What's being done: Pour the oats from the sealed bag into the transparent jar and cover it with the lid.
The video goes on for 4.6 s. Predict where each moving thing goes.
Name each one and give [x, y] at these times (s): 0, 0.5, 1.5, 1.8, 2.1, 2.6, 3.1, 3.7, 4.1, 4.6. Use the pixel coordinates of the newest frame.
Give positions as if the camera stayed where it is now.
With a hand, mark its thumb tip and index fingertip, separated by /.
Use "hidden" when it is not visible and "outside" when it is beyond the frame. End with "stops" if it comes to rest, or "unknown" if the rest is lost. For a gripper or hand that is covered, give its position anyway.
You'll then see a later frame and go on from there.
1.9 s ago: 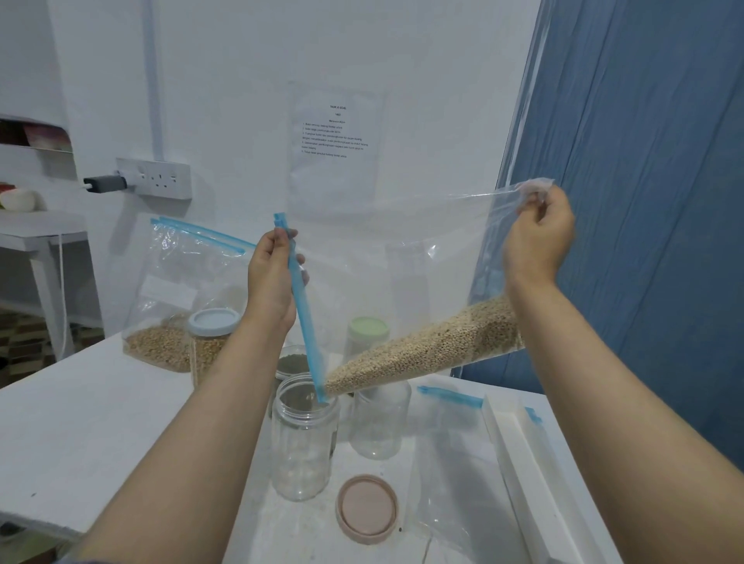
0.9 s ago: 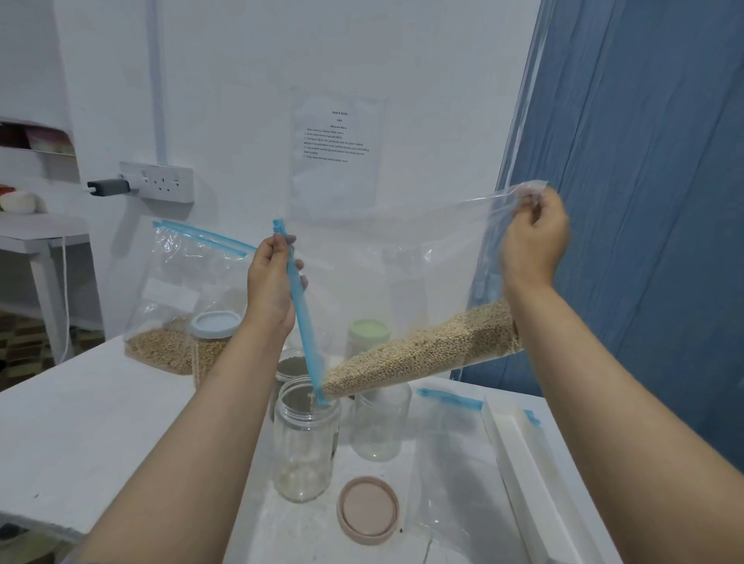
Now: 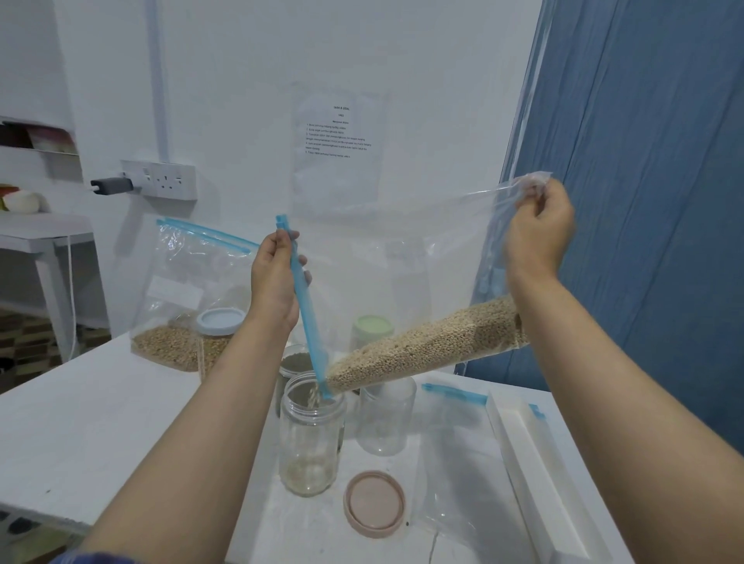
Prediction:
left hand: [284, 232]/[298, 237] [282, 233]/[296, 237] [278, 234]/[293, 237] [275, 235]/[290, 238] [273, 235]/[288, 238] [277, 235]/[293, 240] [271, 240]/[285, 242] [268, 240]/[282, 242] [265, 241]/[281, 244] [262, 243]/[276, 246]
right hand: [534, 198]/[518, 188] [535, 189]/[516, 178] [533, 180]/[513, 172] [526, 179]/[508, 171] [523, 177]/[504, 170] [524, 176]/[505, 172] [515, 177]/[498, 163] [509, 174]/[491, 164] [507, 172]/[488, 161] [506, 162]/[489, 156]

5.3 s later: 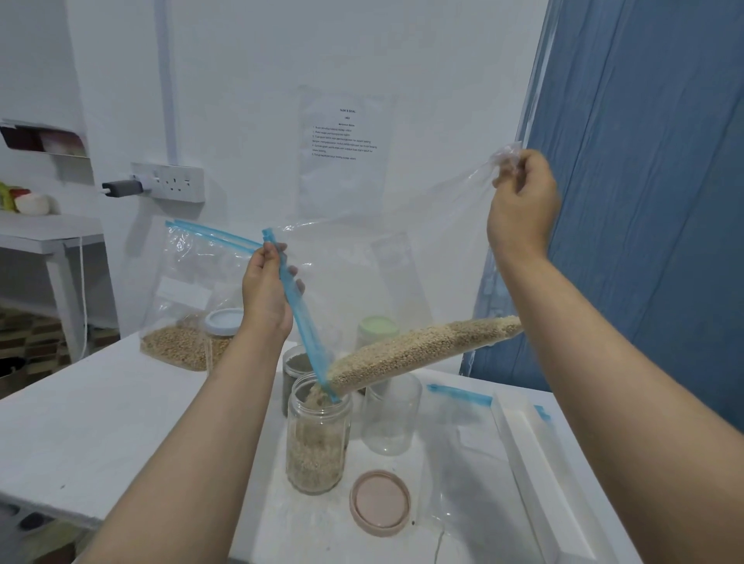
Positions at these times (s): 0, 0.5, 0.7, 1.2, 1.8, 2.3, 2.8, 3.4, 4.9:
left hand: [271, 244]/[287, 248] [265, 246]/[282, 249] [265, 246]/[282, 249] [265, 251]/[280, 253] [265, 252]/[281, 254] [264, 254]/[281, 255] [264, 253]/[279, 256] [261, 256]/[276, 258] [258, 261]/[274, 264]
right hand: [510, 160]/[498, 172] [505, 163]/[491, 171] [504, 165]/[490, 173] [503, 166]/[488, 174] [504, 165]/[488, 172] [497, 159]/[481, 166] [496, 167]/[485, 191] [484, 170]/[478, 195] [492, 236]/[484, 225]

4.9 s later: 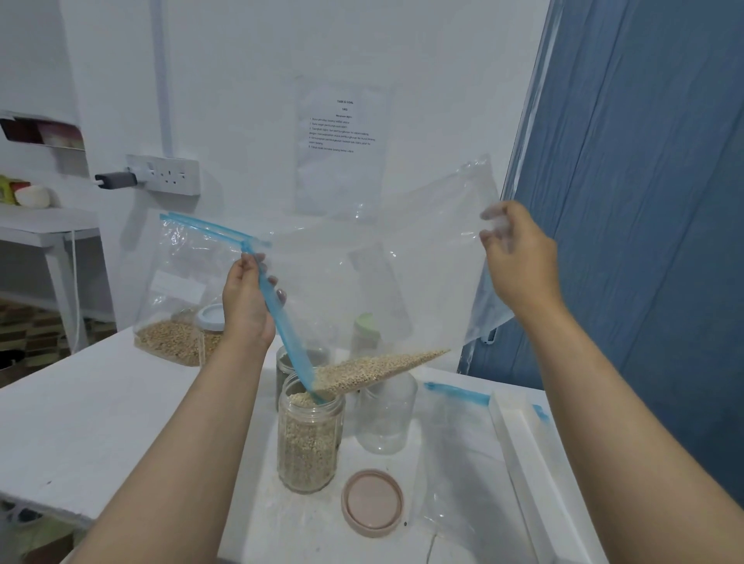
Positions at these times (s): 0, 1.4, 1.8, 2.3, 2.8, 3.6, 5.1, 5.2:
clear zip bag with blue seal: [386, 285] [385, 285] [385, 281] [387, 284] [386, 285] [383, 276] [358, 268] [354, 270]
left hand: [249, 255]/[264, 258] [249, 252]/[261, 255] [248, 249]/[260, 253] [252, 249]/[267, 253] [248, 250]/[265, 256] [241, 251]/[257, 257] [225, 277]/[233, 277] [229, 282]/[223, 271]
right hand: [490, 230]/[481, 219] [480, 222]/[477, 214] [483, 215]/[477, 212] [482, 214]/[478, 218] [488, 213]/[482, 217] [483, 199]/[477, 206] [458, 199]/[447, 183] [452, 199]/[444, 182]

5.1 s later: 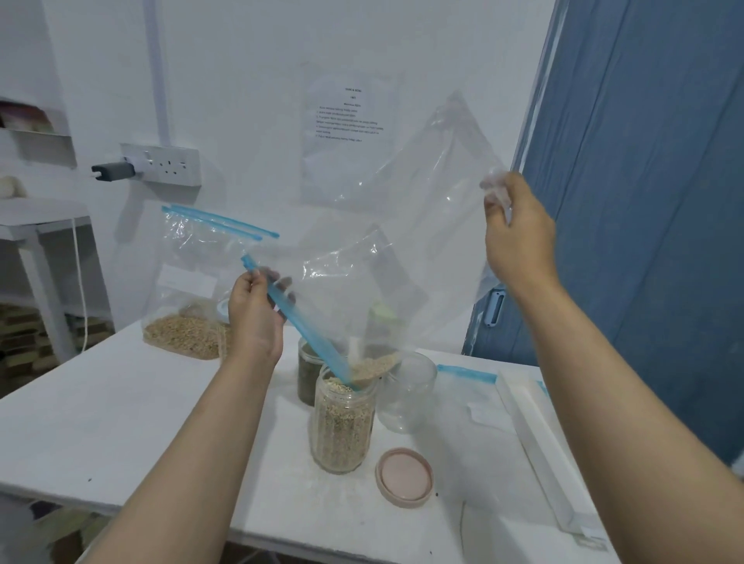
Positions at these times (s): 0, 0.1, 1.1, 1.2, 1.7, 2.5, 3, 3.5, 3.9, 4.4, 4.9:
clear zip bag with blue seal: [395, 262] [391, 263] [374, 243] [374, 243] [370, 242] [355, 229] [346, 231] [343, 228] [343, 230] [327, 239] [322, 238]
left hand: [260, 273]/[269, 272] [263, 277]/[257, 267] [278, 258]/[261, 269] [277, 257]/[260, 269] [297, 264]/[275, 245] [273, 260]/[277, 249] [257, 263]/[264, 260] [255, 259]/[260, 260] [254, 258]/[259, 261] [238, 263]/[243, 266] [233, 270]/[239, 271]
right hand: [495, 194]/[483, 179] [490, 195]/[480, 178] [475, 191]/[471, 184] [475, 189]/[470, 184] [466, 192]/[461, 191] [399, 265]/[412, 255] [388, 261]/[393, 251] [387, 262]/[390, 251] [385, 265]/[388, 254] [368, 355]/[367, 347] [360, 355]/[370, 358]

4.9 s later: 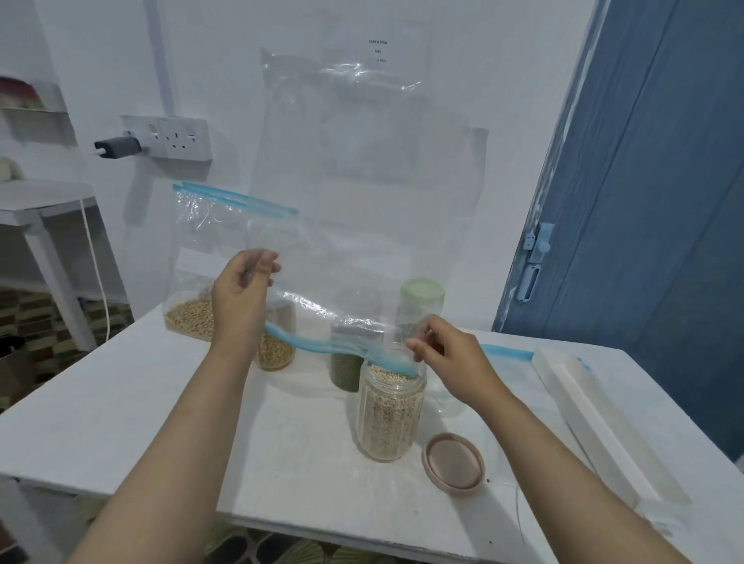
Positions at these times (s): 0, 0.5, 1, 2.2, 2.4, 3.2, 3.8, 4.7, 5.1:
clear zip bag with blue seal: [363, 215] [357, 214] [360, 216] [360, 230] [361, 229] [341, 230] [339, 241] [342, 253] [347, 241]
left hand: [267, 254]/[273, 255] [263, 255]/[272, 256] [268, 258]/[276, 260] [269, 267]/[277, 264] [267, 267]/[275, 268] [259, 266]/[269, 270] [255, 270]/[266, 273] [258, 272]/[270, 275] [262, 273]/[273, 276]
right hand: [408, 342]/[418, 345] [408, 360]/[412, 348] [409, 352]/[415, 350] [416, 351]/[403, 352] [409, 355]/[417, 359] [419, 330]/[428, 329] [413, 353]/[406, 335] [415, 350]/[406, 341] [404, 348]/[418, 346]

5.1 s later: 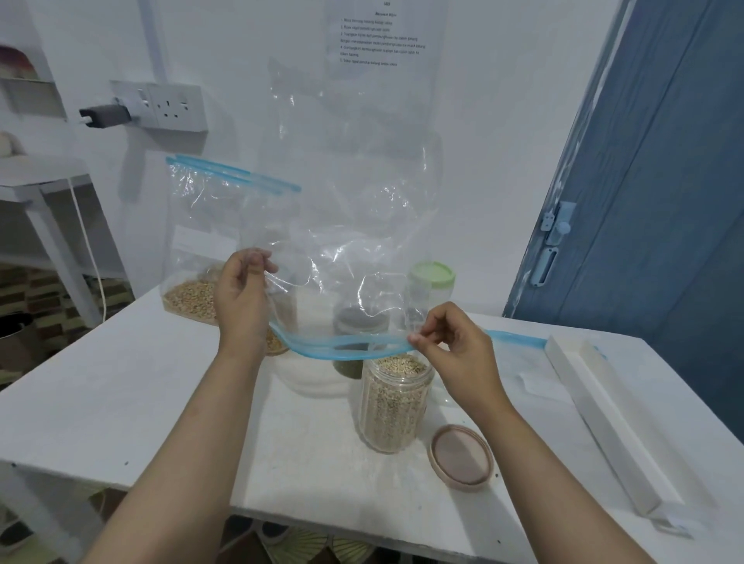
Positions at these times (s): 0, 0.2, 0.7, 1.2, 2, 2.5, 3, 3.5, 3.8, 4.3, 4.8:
clear zip bag with blue seal: [349, 219] [344, 219] [336, 247] [345, 268] [406, 241] [459, 205] [562, 297] [619, 448] [590, 465] [599, 482] [605, 478]
left hand: [256, 254]/[268, 257] [252, 257]/[264, 258] [245, 257]/[252, 260] [269, 250]/[251, 224] [316, 184]/[333, 195] [355, 161]/[374, 185] [486, 261]/[487, 263] [531, 378]/[532, 374] [510, 396]/[512, 391] [516, 397]/[523, 400] [519, 437]/[511, 403]
right hand: [411, 337]/[426, 336] [426, 338]/[418, 335] [407, 331]/[416, 327] [442, 280]/[424, 271] [535, 132]/[538, 138] [645, 61]/[636, 44] [722, 232]/[730, 171] outside/[722, 350] [664, 409]/[658, 399] [634, 416]/[616, 392] [669, 420]/[653, 413]

